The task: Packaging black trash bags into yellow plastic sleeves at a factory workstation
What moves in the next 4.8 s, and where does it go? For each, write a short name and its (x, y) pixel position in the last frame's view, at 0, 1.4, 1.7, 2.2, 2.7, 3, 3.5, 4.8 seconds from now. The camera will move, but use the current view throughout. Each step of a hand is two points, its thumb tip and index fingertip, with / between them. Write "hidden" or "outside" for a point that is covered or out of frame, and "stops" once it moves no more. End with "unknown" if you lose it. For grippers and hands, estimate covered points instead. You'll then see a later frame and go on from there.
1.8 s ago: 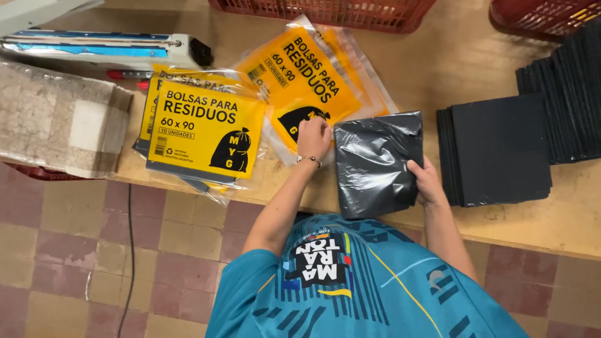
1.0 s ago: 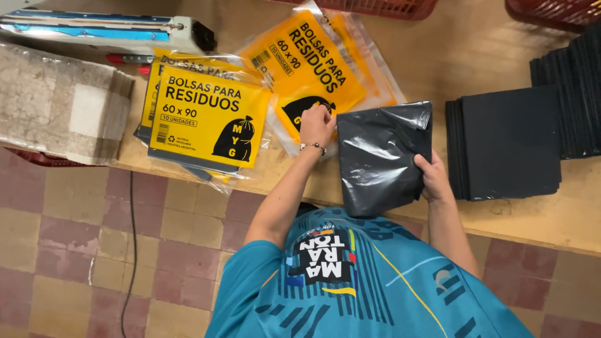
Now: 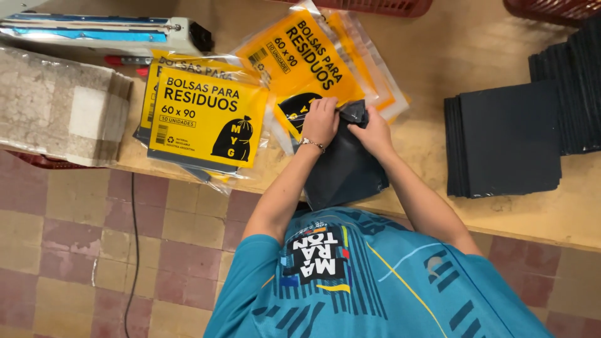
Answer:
folded black trash bags: (346, 160) (340, 165) (341, 160) (295, 115) hidden hidden hidden hidden
yellow printed plastic sleeve: (300, 75) (326, 96) (338, 137) (279, 115) (213, 118) stops
folded black trash bags: (509, 138) (509, 138) (509, 138) (509, 138) (517, 137) (438, 149) (399, 158) (392, 167)
yellow printed plastic sleeve: hidden (296, 67) (296, 67) (296, 67) (296, 67) (310, 75) (306, 68) (315, 75)
left hand: (337, 112)/(336, 101) (296, 160)/(297, 154) (305, 189)/(306, 180) (219, 131)/(229, 116) (263, 144)/(264, 136) (323, 136)/(320, 117) (324, 110)/(321, 111) (336, 121)/(336, 120)
right hand: (346, 127)/(360, 110) (380, 138)/(384, 140) (388, 178)/(397, 187) (403, 147)/(420, 120) (476, 165)/(481, 158) (404, 184)/(405, 179) (410, 163)/(443, 149) (416, 171)/(419, 173)

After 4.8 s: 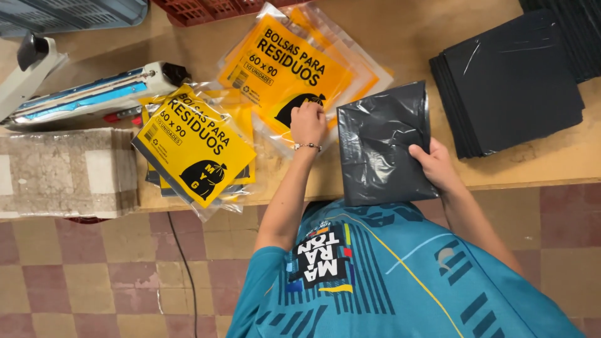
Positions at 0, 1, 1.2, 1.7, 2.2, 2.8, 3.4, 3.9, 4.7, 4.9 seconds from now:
folded black trash bags: (386, 146) (350, 147) (362, 140) (355, 150) (341, 146) (343, 154) (316, 140) (142, 149) hidden hidden
yellow printed plastic sleeve: (286, 77) (276, 74) (275, 75) (279, 76) (274, 79) (305, 82) (331, 134) (161, 135) (185, 151) (185, 151)
folded black trash bags: (514, 83) (514, 83) (514, 83) (514, 83) (514, 83) (514, 83) (514, 83) (514, 83) (507, 85) (457, 113)
yellow printed plastic sleeve: hidden hidden hidden hidden hidden (216, 89) (216, 89) (216, 89) (216, 89) (287, 75)
left hand: (319, 115)/(320, 114) (321, 114)/(318, 109) (312, 123)/(304, 107) (315, 119)/(313, 118) (311, 130)/(310, 126) (287, 153)/(284, 149) (339, 198)/(302, 150) (131, 176)/(137, 168) (289, 150)/(288, 144) (316, 131)/(314, 121)
right hand: (411, 143)/(414, 144) (360, 139)/(358, 137) (381, 137)/(380, 135) (371, 144)/(370, 140) (350, 84)/(358, 78) (367, 114)/(374, 118) (372, 136)/(381, 155) (438, 115)/(456, 91) (476, 117)/(476, 106) (422, 149)/(416, 135)

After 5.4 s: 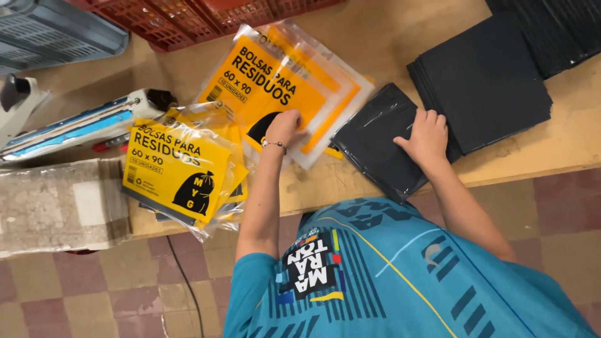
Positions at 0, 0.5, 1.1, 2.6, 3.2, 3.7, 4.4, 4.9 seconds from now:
folded black trash bags: (387, 143) (382, 150) (397, 141) (338, 155) (334, 154) (332, 160) (332, 160) (303, 141)
yellow printed plastic sleeve: (261, 92) (266, 91) (282, 94) (265, 91) (263, 89) (274, 94) (330, 89) (314, 122)
left hand: (306, 132)/(298, 126) (307, 131)/(298, 123) (314, 116)/(314, 116) (315, 103)/(313, 98) (319, 96)/(317, 94) (280, 154)/(269, 139) (293, 149)/(290, 150) (246, 158)/(245, 158)
right hand: (397, 141)/(420, 116) (396, 150)/(422, 134) (422, 138)/(420, 121) (343, 132)/(332, 120) (337, 127)/(330, 116) (343, 99)/(345, 100) (379, 147)/(382, 150) (368, 94)/(372, 106)

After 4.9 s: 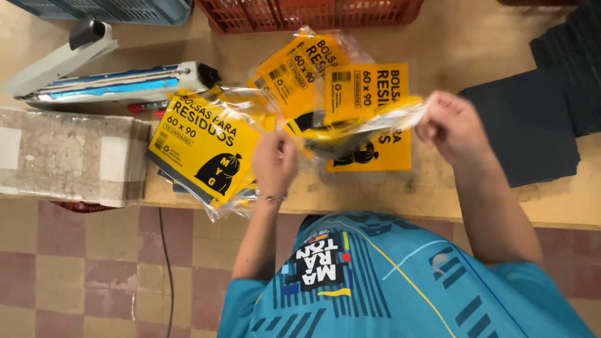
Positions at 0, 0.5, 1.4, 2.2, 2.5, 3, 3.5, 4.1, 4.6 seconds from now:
folded black trash bags: (352, 136) (310, 147) hidden hidden hidden hidden hidden hidden hidden
yellow printed plastic sleeve: (357, 124) (321, 110) (200, 138) stops
folded black trash bags: (526, 127) (526, 127) (521, 120) (419, 159) (409, 162) (417, 158) (410, 141) (418, 153) (421, 148)
yellow printed plastic sleeve: (368, 108) (368, 108) (380, 103) (336, 85) (334, 81) (323, 83) (323, 75) stops
left hand: (290, 142)/(289, 142) (250, 159)/(268, 127) (362, 165)/(369, 136) (347, 127)/(344, 131) (353, 136)/(347, 128) (347, 117)/(346, 121) (351, 132)/(349, 115) (363, 117)/(352, 119) (357, 116)/(353, 118)
right hand: (425, 106)/(425, 117) (374, 142)/(358, 143) (488, 148)/(487, 143) (422, 157)/(450, 136) (429, 162)/(436, 156) (450, 164)/(451, 148) (437, 147)/(435, 136) (447, 161)/(447, 147) (447, 155)/(447, 140)

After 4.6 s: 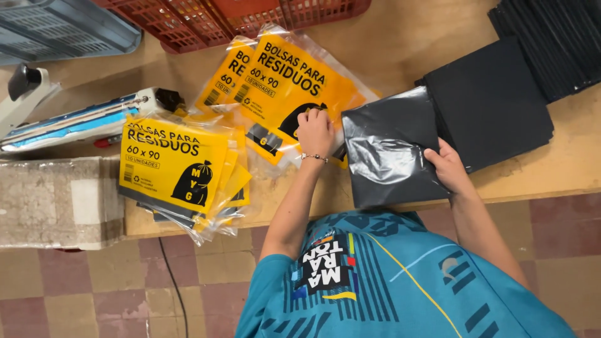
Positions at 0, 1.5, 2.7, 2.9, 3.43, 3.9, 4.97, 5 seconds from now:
folded black trash bags: (394, 148) (386, 158) (352, 170) (352, 170) (352, 170) (341, 170) hidden hidden
yellow printed plastic sleeve: (285, 87) (274, 96) (297, 96) (290, 95) (338, 136) (357, 122) (182, 152) (182, 152)
yellow printed plastic sleeve: hidden hidden hidden hidden hidden (304, 134) (323, 126) (325, 125)
left hand: (328, 122)/(324, 125) (324, 128)/(323, 127) (346, 122)/(347, 120) (303, 160)/(284, 152) (328, 205)/(325, 202) (357, 197)/(320, 166) (300, 128)/(283, 108) (298, 123)/(284, 106)
right hand: (425, 149)/(424, 133) (368, 152)/(361, 138) (357, 111)/(367, 104) (351, 92)/(356, 98) (395, 156)/(403, 161) (375, 150)/(381, 166) (456, 138)/(458, 128) (456, 137)/(458, 128)

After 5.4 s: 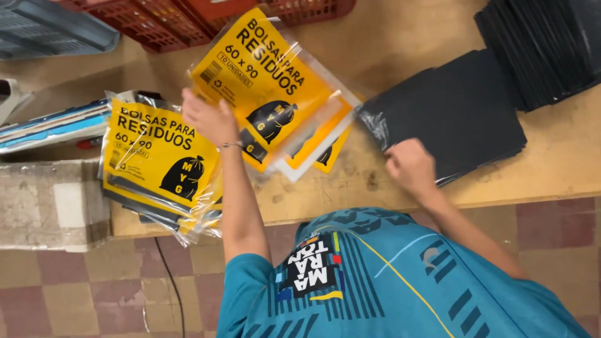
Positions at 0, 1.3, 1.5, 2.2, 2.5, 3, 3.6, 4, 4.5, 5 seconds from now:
folded black trash bags: (423, 127) (380, 151) (385, 145) (371, 153) (361, 149) (333, 162) (342, 185) (311, 164) hidden hidden
yellow printed plastic sleeve: (260, 80) (258, 94) (267, 91) (262, 91) (262, 92) (277, 87) (321, 129) (326, 154) (231, 205) (167, 151)
left hand: (224, 101)/(185, 89) (295, 128)/(289, 122) (301, 129)/(297, 130) (303, 123)/(300, 125) (304, 126)/(302, 126) (309, 134)/(309, 135) (301, 196)/(300, 197) (315, 218)/(309, 213) (208, 175)/(192, 141) (129, 150)/(117, 141)
right hand: (391, 158)/(389, 154) (405, 154)/(399, 142) (412, 149)/(414, 144) (393, 153)/(396, 147) (384, 146)/(386, 143) (337, 130)/(340, 120) (375, 167)/(380, 167) (361, 151)/(369, 164) (163, 250)/(205, 247) (203, 149)/(209, 158)

